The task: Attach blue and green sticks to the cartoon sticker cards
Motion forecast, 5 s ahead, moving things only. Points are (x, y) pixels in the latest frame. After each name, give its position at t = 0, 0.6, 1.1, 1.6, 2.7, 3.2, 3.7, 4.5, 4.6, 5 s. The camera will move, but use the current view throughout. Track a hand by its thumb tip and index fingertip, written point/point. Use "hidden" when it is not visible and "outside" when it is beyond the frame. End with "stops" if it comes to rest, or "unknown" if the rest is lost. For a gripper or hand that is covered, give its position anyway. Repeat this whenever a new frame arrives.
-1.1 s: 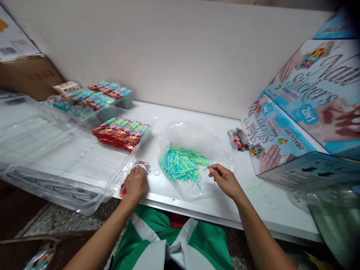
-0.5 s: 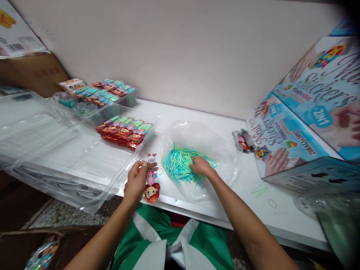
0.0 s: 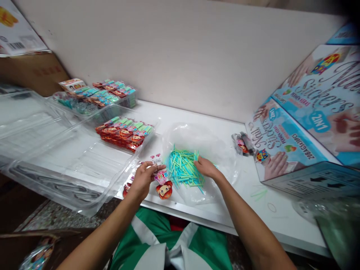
cartoon girl sticker card: (161, 178) (170, 178) (183, 187) (176, 180) (176, 176) (170, 178) (182, 190) (182, 189) (182, 189) (183, 192)
small bunch of blue and green sticks: (196, 157) (201, 160) (193, 163) (194, 164) (189, 173) (188, 177) (187, 175) (187, 178) stops
left hand: (159, 164)/(154, 165) (170, 164)/(169, 165) (187, 173)/(188, 175) (185, 171)/(181, 173) (185, 174)/(182, 179) (185, 182)/(187, 178) (191, 180)/(190, 184) (189, 179)/(190, 183) (190, 179)/(190, 184) (192, 181)/(192, 187)
right hand: (194, 161)/(195, 164) (199, 155)/(199, 156) (196, 155)/(195, 157) (195, 165)/(199, 172) (192, 178)/(197, 182) (199, 184)/(186, 169) (189, 171)/(183, 169) (195, 174)/(193, 176) stops

